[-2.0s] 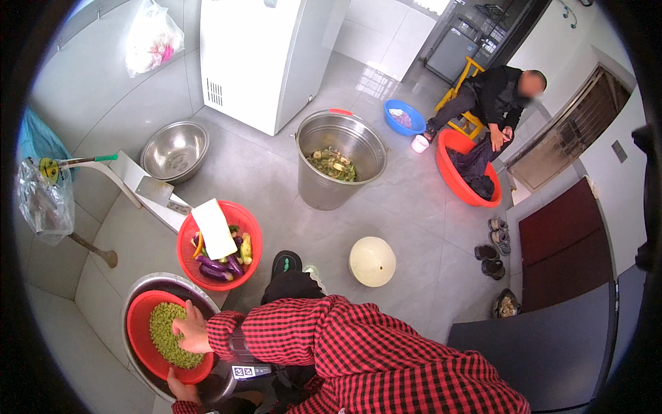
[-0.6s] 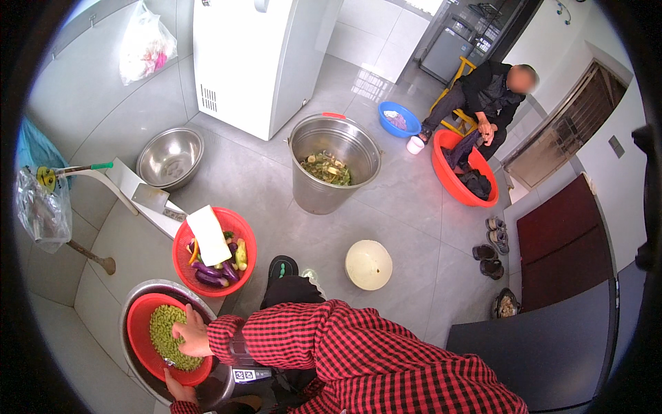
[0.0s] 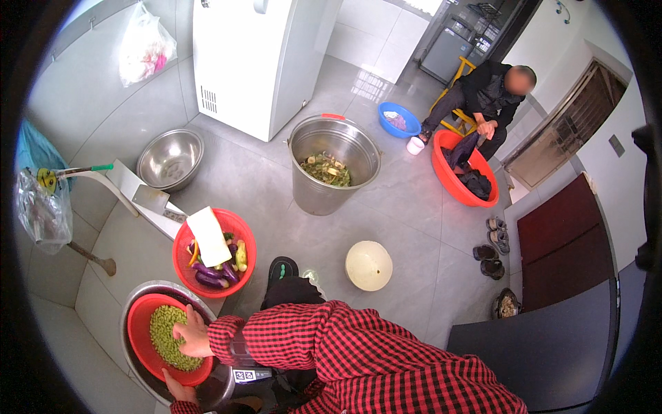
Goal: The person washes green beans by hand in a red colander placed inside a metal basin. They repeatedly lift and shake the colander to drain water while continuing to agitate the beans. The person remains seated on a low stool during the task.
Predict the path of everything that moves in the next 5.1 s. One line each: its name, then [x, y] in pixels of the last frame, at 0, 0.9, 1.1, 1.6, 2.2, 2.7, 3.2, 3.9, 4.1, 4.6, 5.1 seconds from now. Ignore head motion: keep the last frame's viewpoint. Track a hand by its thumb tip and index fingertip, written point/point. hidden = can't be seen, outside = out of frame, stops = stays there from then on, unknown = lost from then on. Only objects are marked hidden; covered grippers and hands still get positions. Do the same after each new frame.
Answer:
red colander with green beans: [171, 339] [165, 345] [167, 345] [169, 344] [173, 344] [173, 344] [174, 345] [173, 344] [174, 344] [185, 345] [186, 345]
left hand: [160, 366]/[169, 356] [158, 376]/[158, 364] [158, 376]/[157, 364] [157, 375]/[160, 363] [159, 373]/[162, 362] [160, 373]/[164, 362] [160, 373]/[164, 361] [162, 372]/[165, 359] [169, 371]/[169, 359] [179, 376]/[179, 366] [180, 376]/[181, 367]
right hand: [186, 348]/[181, 336] [186, 337]/[182, 329] [188, 337]/[184, 328] [186, 343]/[183, 333] [188, 344]/[185, 335] [189, 344]/[186, 336] [189, 344]/[186, 336] [189, 344]/[185, 336] [192, 342]/[186, 331] [187, 337]/[171, 316] [206, 352]/[182, 341]

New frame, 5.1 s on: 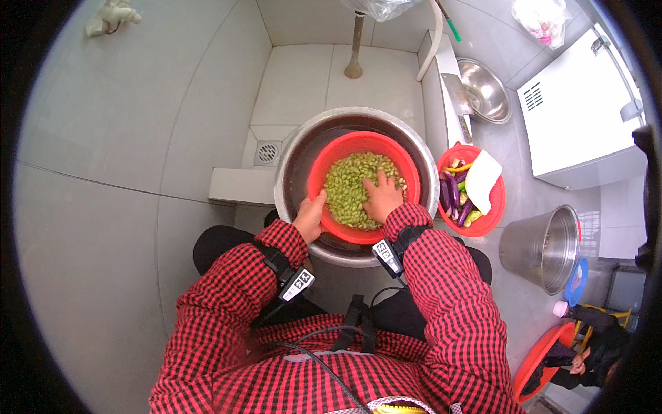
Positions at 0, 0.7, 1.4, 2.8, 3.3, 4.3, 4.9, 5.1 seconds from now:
red colander with green beans: [363, 186] [366, 187] [363, 184] [361, 183] [362, 185] [361, 169] stops
left hand: [325, 188]/[330, 185] [327, 190]/[332, 185] [322, 186]/[329, 182] [323, 188]/[328, 185] [322, 188]/[328, 184] [320, 179]/[326, 170] [319, 164]/[324, 156] [322, 176]/[324, 167]
right hand: [364, 208]/[362, 180] [345, 196]/[345, 165] [343, 217]/[333, 191] [366, 199]/[358, 171] [365, 210]/[357, 196] [393, 168]/[405, 142] [410, 179]/[423, 154] [405, 188]/[415, 166]

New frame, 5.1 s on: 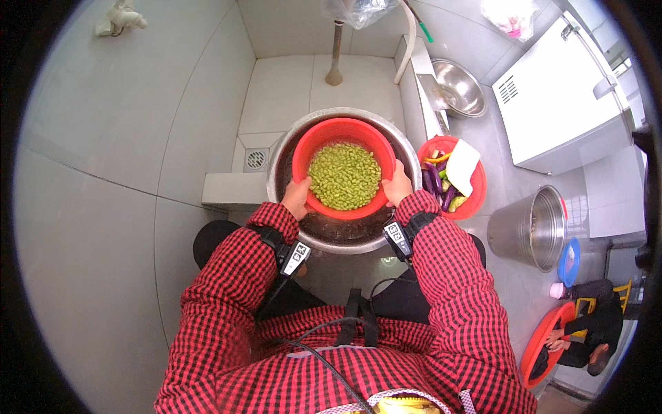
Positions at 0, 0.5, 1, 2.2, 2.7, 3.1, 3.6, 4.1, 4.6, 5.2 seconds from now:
left hand: [311, 176]/[313, 169] [314, 185]/[315, 174] [318, 172]/[325, 163] [307, 169]/[315, 162] [305, 167]/[315, 159] unknown
right hand: [384, 182]/[393, 162] [386, 180]/[391, 162] [396, 174]/[408, 150] [375, 190]/[384, 170] [372, 190]/[389, 165] [370, 194]/[389, 165] [370, 193]/[385, 164] stops

